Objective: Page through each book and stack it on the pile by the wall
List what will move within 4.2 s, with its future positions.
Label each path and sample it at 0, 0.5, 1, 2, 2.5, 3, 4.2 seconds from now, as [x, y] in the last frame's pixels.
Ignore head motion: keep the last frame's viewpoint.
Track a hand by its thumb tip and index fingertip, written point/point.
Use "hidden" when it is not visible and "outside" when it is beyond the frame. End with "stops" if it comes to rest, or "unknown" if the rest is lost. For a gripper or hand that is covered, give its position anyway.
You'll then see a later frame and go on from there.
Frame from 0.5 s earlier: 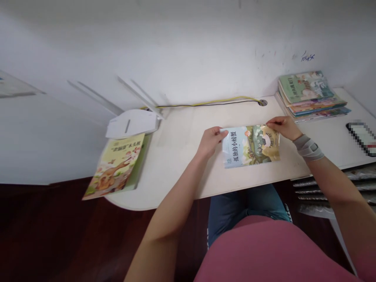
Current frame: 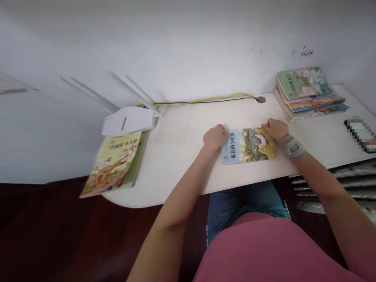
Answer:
light blue picture book: [248, 145] [250, 146] [250, 146] [295, 97] [303, 79] [306, 81] [307, 82]
left hand: [227, 133]/[225, 132] [228, 133]/[225, 132] [227, 139]/[224, 140] [259, 108]/[257, 98] [282, 86]/[281, 77] [283, 84]/[279, 79] [185, 131]/[187, 122]
right hand: [263, 125]/[268, 127] [262, 133]/[263, 131] [260, 138]/[261, 133] [271, 135]/[266, 131] [269, 134]/[265, 131] [270, 134]/[266, 131] [267, 137]/[266, 128]

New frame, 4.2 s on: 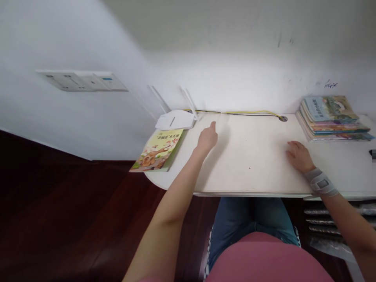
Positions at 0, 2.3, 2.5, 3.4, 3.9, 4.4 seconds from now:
yellow-green picture book: [159, 150] [175, 128] [253, 145] [243, 157] [244, 157] [246, 154]
clear plastic book cover: [210, 125] [265, 158] stops
left hand: [216, 134]/[219, 128] [161, 139]/[156, 128] [234, 144]/[236, 142] [228, 156]/[228, 151] [229, 157]/[229, 153] unknown
right hand: [285, 152]/[285, 143] [289, 171]/[286, 162] [285, 172]/[283, 162] [285, 172]/[283, 163] [256, 178]/[254, 166] [254, 182]/[250, 168]

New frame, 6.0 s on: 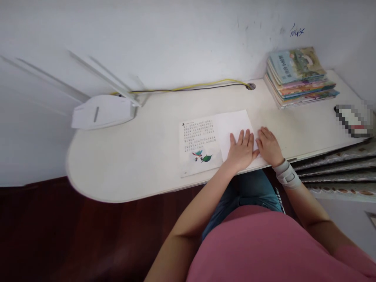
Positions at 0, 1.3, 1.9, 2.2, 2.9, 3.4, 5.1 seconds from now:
yellow-green picture book: [217, 142] [220, 142] [220, 142] [219, 142] [224, 139] [223, 140] [226, 137]
right hand: [257, 139]/[256, 131] [256, 140]/[254, 132] [262, 149]/[264, 131] [262, 149]/[263, 131] [263, 148]/[264, 131] [251, 151]/[247, 142] [228, 159]/[233, 143]

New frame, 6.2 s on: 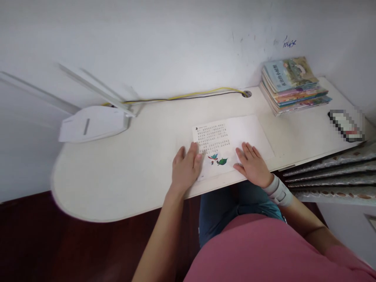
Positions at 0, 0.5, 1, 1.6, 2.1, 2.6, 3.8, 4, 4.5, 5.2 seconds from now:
yellow-green picture book: [229, 146] [229, 147] [231, 145] [237, 143] [239, 143] [246, 144] [258, 140] [256, 140] [254, 141] [257, 141]
left hand: [200, 155]/[195, 144] [203, 155]/[193, 144] [189, 137]/[188, 120] [241, 148]/[231, 133] [211, 145]/[198, 132] [221, 153]/[218, 142] [226, 157]/[220, 146] [227, 157]/[220, 146] [236, 161]/[223, 146] [230, 143]/[219, 131]
right hand: [234, 166]/[236, 150] [235, 165]/[238, 149] [236, 161]/[237, 147] [271, 146]/[267, 137] [273, 147]/[275, 126] [226, 161]/[216, 143] [236, 148]/[230, 138] [234, 147]/[228, 137] [226, 131]/[225, 115] [230, 132]/[232, 122]

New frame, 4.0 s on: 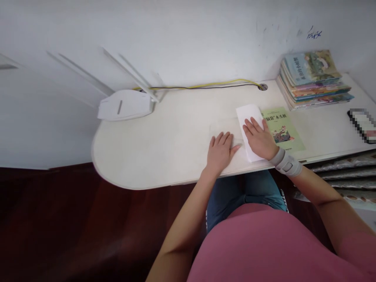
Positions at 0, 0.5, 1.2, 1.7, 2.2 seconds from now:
left hand: [239, 145]/[233, 135] [248, 150]/[236, 135] [243, 133]/[233, 122] stops
right hand: [247, 137]/[241, 127] [240, 121]/[240, 106] [243, 122]/[246, 114] [244, 125]/[246, 117] [243, 126]/[246, 119]

